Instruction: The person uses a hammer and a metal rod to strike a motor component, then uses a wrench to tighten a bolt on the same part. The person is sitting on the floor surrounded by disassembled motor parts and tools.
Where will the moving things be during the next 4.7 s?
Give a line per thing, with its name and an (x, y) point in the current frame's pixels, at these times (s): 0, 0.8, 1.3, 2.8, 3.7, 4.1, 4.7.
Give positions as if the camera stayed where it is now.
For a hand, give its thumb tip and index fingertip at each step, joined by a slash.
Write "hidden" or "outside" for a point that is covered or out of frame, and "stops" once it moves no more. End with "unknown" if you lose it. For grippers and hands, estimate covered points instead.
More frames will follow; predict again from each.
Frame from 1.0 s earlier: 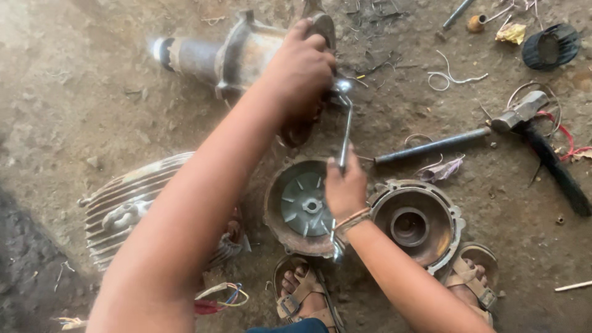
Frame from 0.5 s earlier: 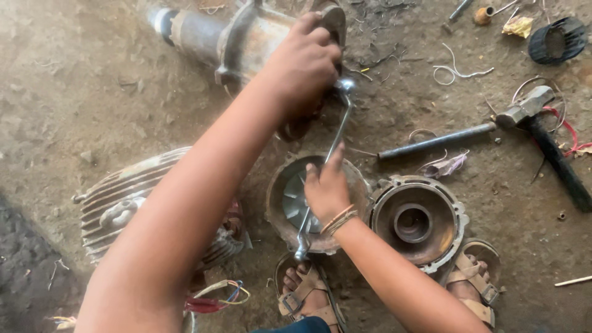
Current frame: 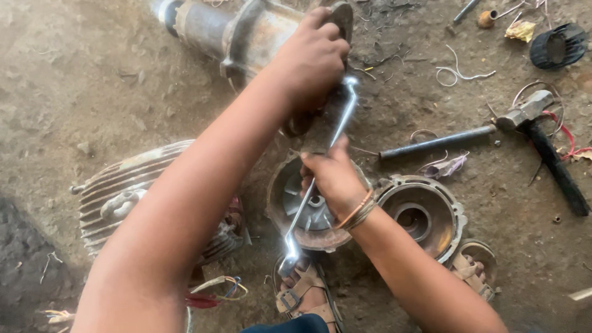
chrome ring wrench: (321, 171) (329, 153) (340, 121) (376, 42) (406, 16) stops
dark metal rod: (438, 142) (438, 142) (438, 142) (438, 142) (438, 142) (435, 122) (416, 57)
left hand: (326, 79)/(326, 74) (330, 85)/(325, 87) (333, 80)/(325, 81) (315, 113)/(326, 74) (313, 108)/(325, 70) (311, 104)/(326, 64) (307, 96)/(327, 52)
right hand: (305, 156)/(334, 134) (325, 121)/(321, 123) (335, 125)/(327, 98) outside/(371, 13) (393, 112)/(397, 100) (400, 140)/(393, 122) (371, 74)/(364, 60)

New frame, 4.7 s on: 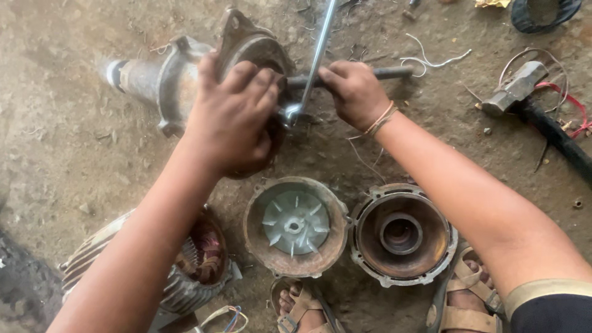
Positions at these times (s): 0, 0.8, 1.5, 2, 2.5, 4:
chrome ring wrench: (325, 32) (325, 32) (325, 32) (325, 32) (327, 59) (364, 60)
dark metal rod: (350, 77) (349, 70) (353, 75) (350, 82) (339, 96) (339, 96)
left hand: (259, 131)/(269, 81) (263, 133)/(265, 89) (262, 116)/(269, 76) (266, 117)/(271, 76) (266, 122)/(272, 89) (270, 113)/(275, 88)
right hand: (331, 83)/(317, 73) (335, 82)/(325, 75) (330, 84)/(320, 69) (343, 79)/(333, 43) (334, 68)/(342, 65) (380, 125)/(383, 90)

